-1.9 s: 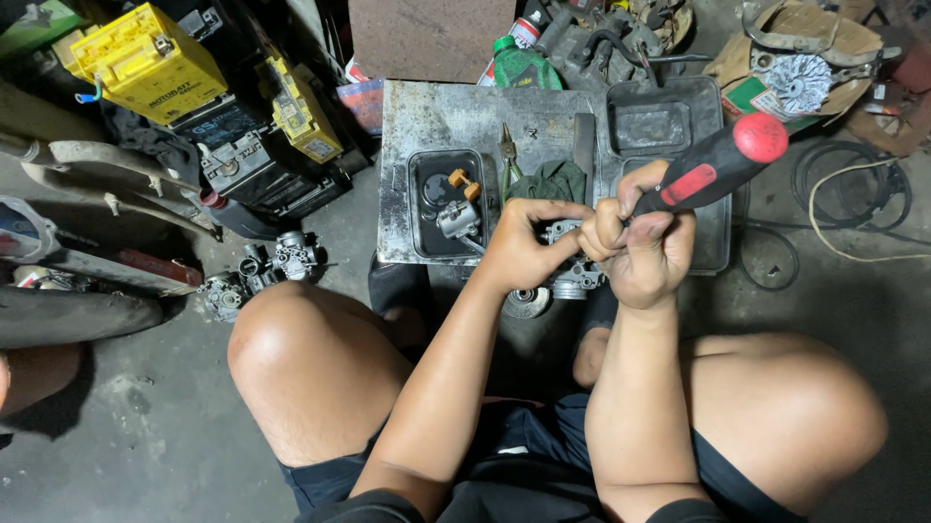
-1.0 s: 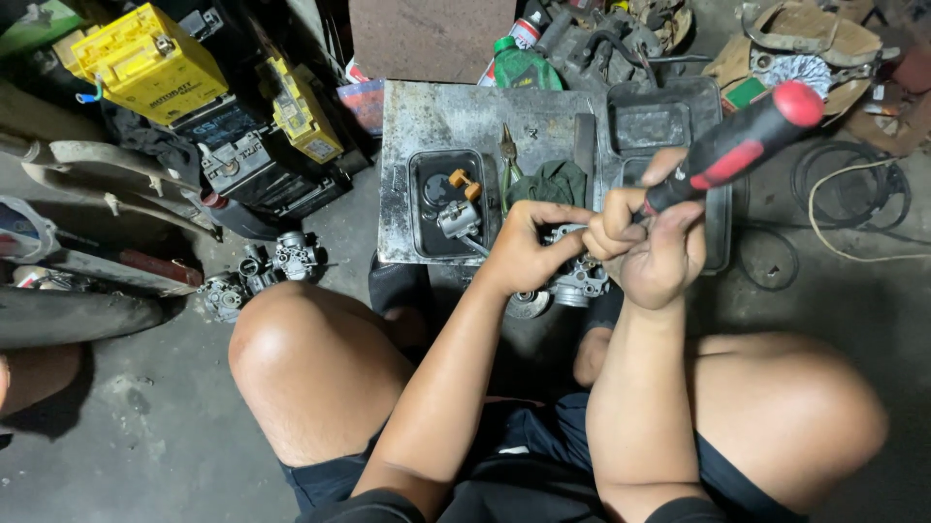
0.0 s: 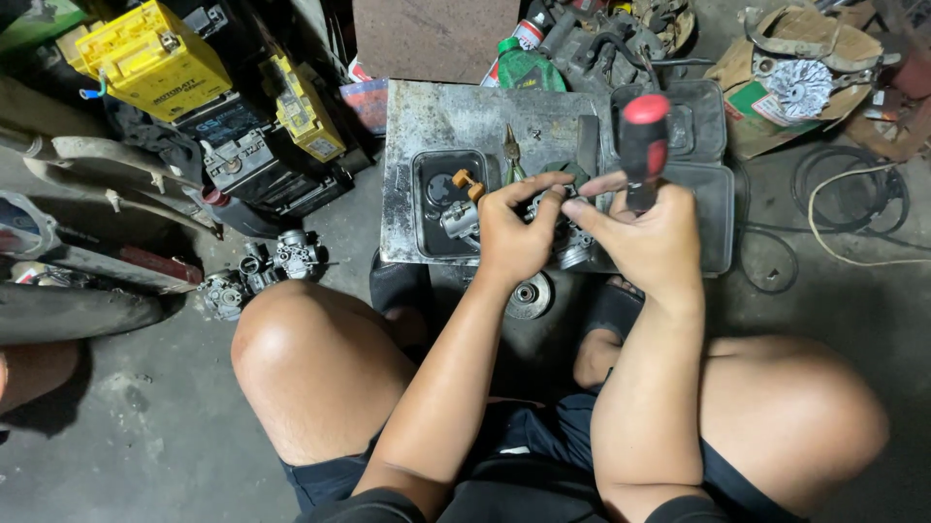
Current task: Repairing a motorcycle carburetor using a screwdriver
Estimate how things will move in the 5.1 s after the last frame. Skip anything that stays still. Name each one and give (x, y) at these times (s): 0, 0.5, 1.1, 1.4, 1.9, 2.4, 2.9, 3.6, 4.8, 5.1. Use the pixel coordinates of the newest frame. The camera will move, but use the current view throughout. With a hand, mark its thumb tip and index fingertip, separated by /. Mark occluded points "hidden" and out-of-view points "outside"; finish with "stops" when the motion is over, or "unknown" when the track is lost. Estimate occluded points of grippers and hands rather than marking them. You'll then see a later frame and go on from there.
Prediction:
black and red screwdriver: (642, 166) (623, 174) (751, 161) (749, 167) (741, 161) (742, 154) (740, 156) (720, 156) (718, 155) (709, 153)
left hand: (555, 189)/(572, 178) (556, 191)/(573, 181) (575, 202)/(591, 193) (580, 205)/(592, 195) (578, 203)/(590, 194) (569, 199)/(584, 190) (566, 196)/(580, 184) (569, 197)/(578, 185) (576, 201)/(582, 187) (577, 202)/(580, 187)
right hand: (577, 208)/(586, 193) (581, 208)/(580, 199) (714, 181)/(691, 156) (698, 187)/(682, 165) (689, 182)/(676, 162) (684, 169)/(685, 149) (683, 170)/(680, 153) (651, 175)/(666, 157) stops

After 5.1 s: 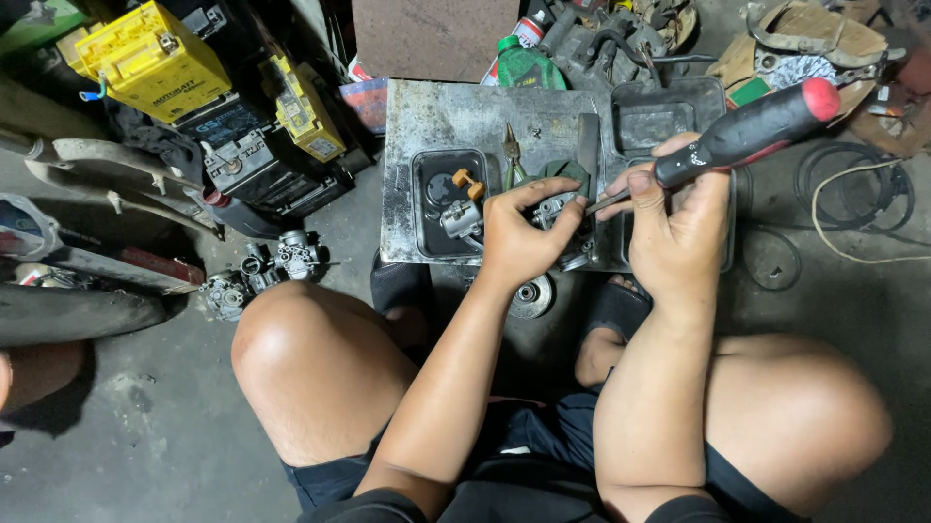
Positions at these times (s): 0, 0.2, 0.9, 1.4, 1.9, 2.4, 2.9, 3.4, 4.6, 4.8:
black and red screwdriver: (710, 151) (706, 152) (695, 155) (683, 155) (679, 156) (673, 157) (663, 160) (647, 160) (660, 167) (664, 167)
silver carburetor body: (563, 227) (562, 226) (567, 230) (564, 233) (562, 234) (560, 232) (552, 229) (541, 230) (548, 228) (552, 229)
left hand: (577, 201)/(580, 186) (576, 201)/(580, 186) (572, 198)/(582, 194) (568, 194)/(578, 193) (568, 197)/(576, 195) (574, 202)/(577, 192) (564, 201)/(566, 187) (548, 203)/(554, 190) (546, 189)/(558, 185) (551, 190)/(562, 188)
right hand: (646, 169)/(663, 153) (639, 169)/(659, 154) (626, 181)/(656, 119) (627, 185)/(637, 151) (625, 201)/(672, 152) (614, 200)/(668, 149) (606, 203)/(644, 139) (577, 199)/(597, 161) (583, 197)/(598, 140) (591, 200)/(606, 136)

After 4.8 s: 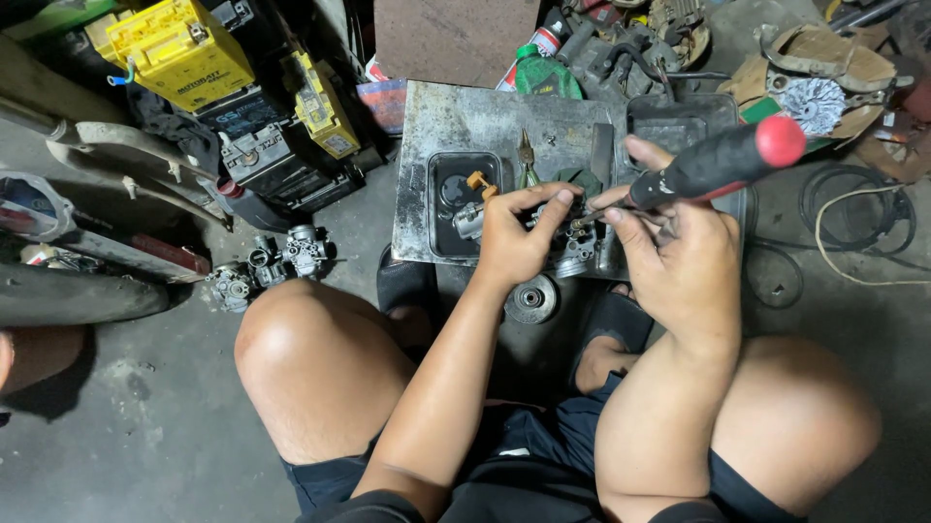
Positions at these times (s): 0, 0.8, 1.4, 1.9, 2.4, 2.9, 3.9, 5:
black and red screwdriver: (687, 176) (720, 189) (706, 209) (696, 181) (706, 165) (694, 159) (712, 183) (702, 191)
right hand: (613, 206)/(631, 144) (620, 210)/(649, 200) (628, 219)/(624, 190) (617, 210)/(631, 186) (620, 206)/(656, 158) (643, 195)/(681, 136) (658, 192)/(663, 163) (670, 207)/(695, 147)

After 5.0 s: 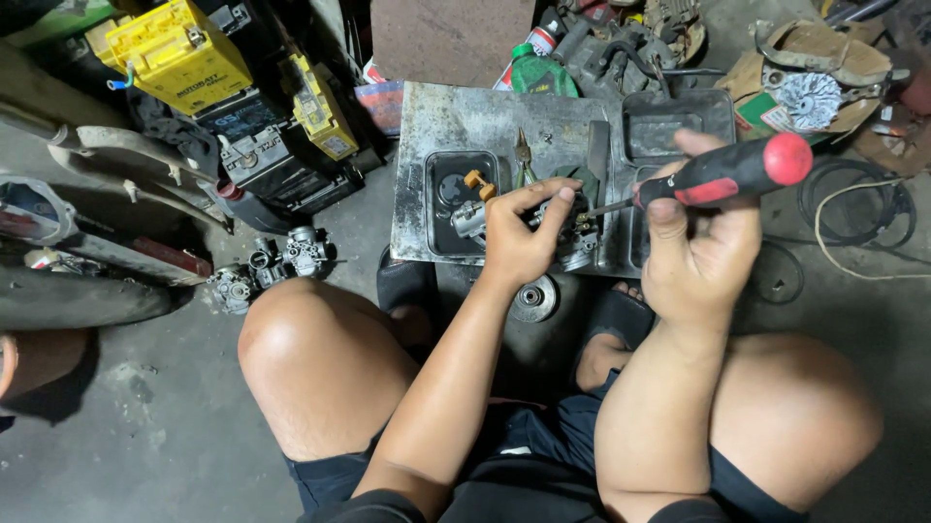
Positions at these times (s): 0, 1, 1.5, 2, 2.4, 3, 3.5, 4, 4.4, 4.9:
black and red screwdriver: (694, 183) (685, 172) (692, 173) (668, 162) (678, 181) (656, 189) (685, 158) (691, 168) (700, 164) (724, 157)
left hand: (568, 190)/(578, 189) (572, 195)/(584, 194) (582, 202)/(581, 188) (585, 205)/(585, 191) (584, 205)/(584, 191) (580, 200)/(583, 189) (582, 200)/(587, 190) (589, 203)/(586, 189) stops
right hand: (661, 199)/(686, 140) (692, 195)/(705, 141) (646, 193)/(668, 165) (649, 190)/(677, 146) (656, 196)/(697, 157) (630, 213)/(656, 148) (665, 195)/(682, 131) (637, 198)/(676, 146) (649, 195)/(682, 148) (665, 190)/(702, 144)

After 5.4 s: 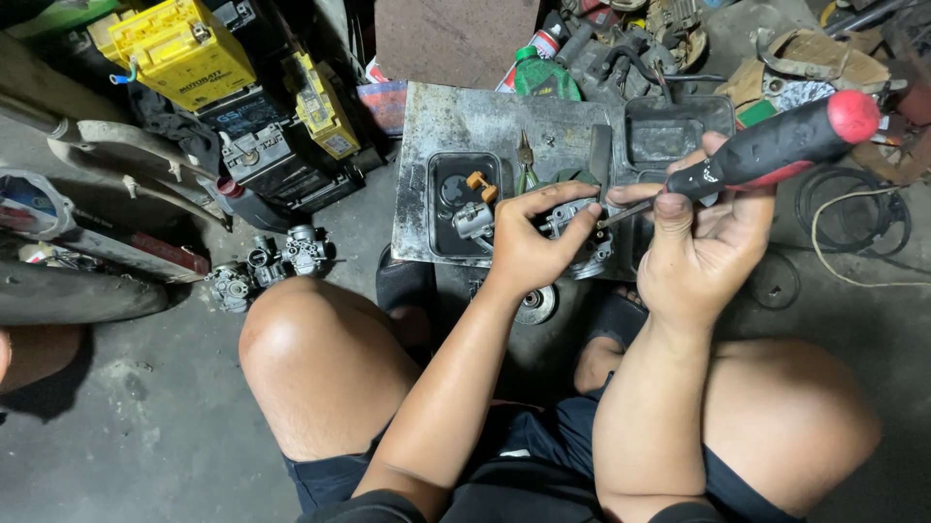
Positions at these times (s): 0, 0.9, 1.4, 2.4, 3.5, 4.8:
black and red screwdriver: (735, 160) (699, 172) (718, 163) (712, 175) (703, 194) (718, 191)
left hand: (594, 206)/(598, 194) (592, 206)/(595, 195) (581, 201)/(591, 193) stops
right hand: (675, 192)/(713, 148) (642, 198)/(681, 159) (688, 222)/(703, 141) (696, 209)/(703, 136) (673, 215)/(676, 163) (662, 205)/(696, 142)

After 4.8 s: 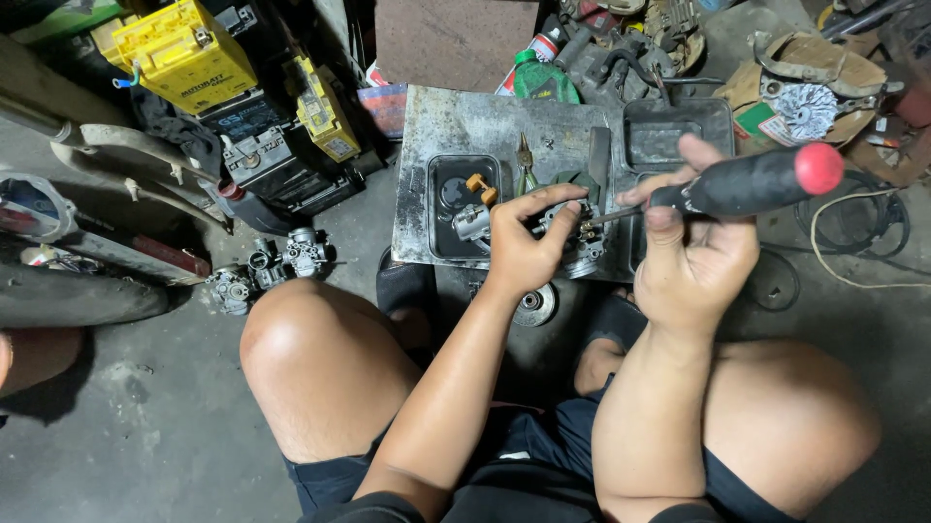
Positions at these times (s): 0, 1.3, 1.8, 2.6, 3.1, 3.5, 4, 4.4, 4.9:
black and red screwdriver: (714, 192) (720, 176) (700, 194) (710, 180) (708, 190) (729, 196) (768, 209) (600, 205) (642, 173)
silver carburetor body: (572, 234) (574, 234) (574, 234) (573, 236) (574, 236) (574, 236) (572, 233) (552, 226) (507, 199)
left hand: (574, 204)/(585, 195) (574, 203)/(589, 193) (574, 204)/(587, 195) (574, 203)/(587, 196) (575, 204)/(588, 196) (574, 203)/(587, 195) (569, 199)/(583, 192) (544, 181)/(560, 188) (469, 165)/(493, 189)
right hand: (658, 206)/(692, 143) (669, 215)/(693, 144) (648, 219)/(661, 174) (673, 223)/(696, 142) (649, 209)/(709, 143) (691, 219)/(698, 171) (702, 205)/(714, 193) (567, 219)/(589, 226) (595, 180)/(601, 174)

